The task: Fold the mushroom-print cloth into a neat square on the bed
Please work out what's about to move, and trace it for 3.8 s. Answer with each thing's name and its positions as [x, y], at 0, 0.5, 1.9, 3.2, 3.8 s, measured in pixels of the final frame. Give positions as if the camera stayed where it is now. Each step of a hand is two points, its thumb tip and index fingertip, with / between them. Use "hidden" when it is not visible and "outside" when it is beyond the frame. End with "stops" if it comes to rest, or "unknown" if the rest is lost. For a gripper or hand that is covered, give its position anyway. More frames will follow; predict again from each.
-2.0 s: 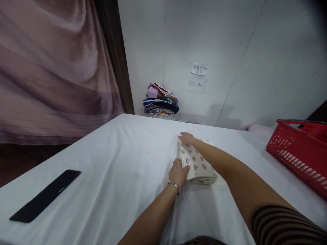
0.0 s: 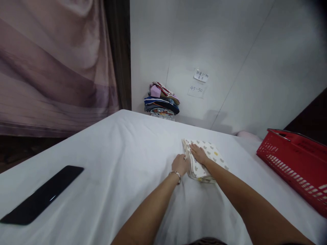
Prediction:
left hand: [187, 158]/[186, 157] [184, 142]/[185, 143] [183, 143]/[184, 143] [185, 141]/[186, 140] [185, 141]/[186, 141]

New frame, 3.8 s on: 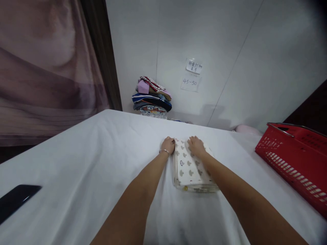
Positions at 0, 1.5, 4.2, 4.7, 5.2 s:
left hand: [174, 142]/[176, 143] [174, 142]/[178, 140] [177, 158]/[175, 160] [179, 157]/[176, 163] [179, 159]/[176, 165]
right hand: [189, 140]/[188, 140] [175, 165]/[175, 153] [180, 158]/[179, 151] [181, 159]/[179, 151] [179, 159]/[177, 155]

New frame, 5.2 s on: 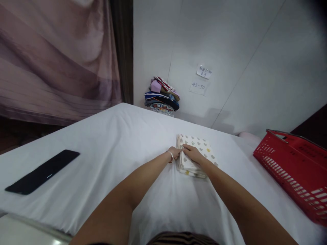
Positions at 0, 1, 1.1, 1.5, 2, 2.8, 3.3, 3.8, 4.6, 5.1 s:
left hand: [183, 149]/[180, 153] [187, 155]/[181, 159] [187, 157]/[181, 161] [189, 164]/[181, 167] [184, 162]/[178, 166] [178, 135]/[180, 134] [178, 135]/[179, 132] [188, 154]/[189, 150] [197, 175]/[201, 163] [183, 163]/[193, 160]
right hand: [183, 149]/[181, 146] [180, 139]/[179, 137] [180, 138]/[179, 136] [182, 146]/[181, 140] [182, 159]/[180, 151] [181, 159]/[179, 150] [180, 158]/[178, 149] [221, 162]/[219, 159] [219, 169]/[218, 167] [214, 168]/[218, 159]

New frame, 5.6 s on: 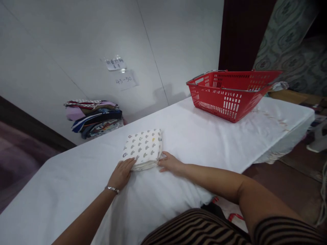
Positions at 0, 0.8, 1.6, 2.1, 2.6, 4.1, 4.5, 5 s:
left hand: [126, 171]/[136, 161] [146, 166]/[150, 156] [149, 170]/[155, 159] [150, 171]/[154, 159] [126, 171]/[131, 166] [134, 168]/[138, 167] stops
right hand: [157, 163]/[161, 151] [162, 134]/[161, 129] [164, 130]/[161, 130] [150, 153]/[148, 147] [151, 165]/[149, 164] [150, 166]/[148, 164] [149, 165]/[144, 166] [149, 162]/[146, 164]

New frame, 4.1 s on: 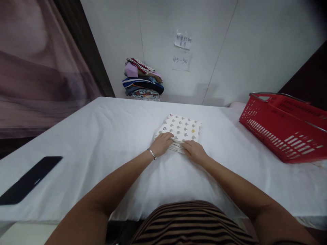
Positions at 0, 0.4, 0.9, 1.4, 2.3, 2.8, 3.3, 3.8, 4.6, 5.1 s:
left hand: [169, 142]/[172, 144] [168, 144]/[171, 146] [168, 144]/[171, 145] [170, 142]/[171, 144] [170, 142]/[171, 145] [169, 144]/[171, 145] [166, 143]/[170, 142] [172, 149]/[176, 141] [166, 140]/[165, 131] [166, 139]/[165, 131]
right hand: [184, 149]/[181, 146] [185, 148]/[179, 146] [185, 145]/[180, 145] [181, 148]/[180, 149] [182, 147]/[181, 148] [181, 149]/[181, 149] [185, 153]/[177, 147] [179, 144]/[173, 140] [173, 126]/[174, 120] [184, 127]/[188, 121]

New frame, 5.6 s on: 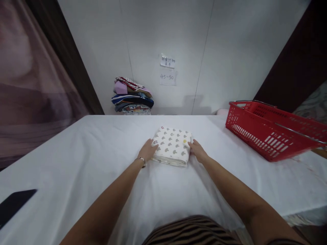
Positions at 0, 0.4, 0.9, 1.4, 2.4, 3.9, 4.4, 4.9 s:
white mushroom-print cloth: [171, 146] [172, 145] [182, 149] [182, 148] [183, 147] [182, 149] stops
left hand: [157, 146]/[154, 141] [157, 145]/[153, 143] [173, 155]/[165, 153] [174, 160]/[169, 158] [160, 137]/[162, 137] unknown

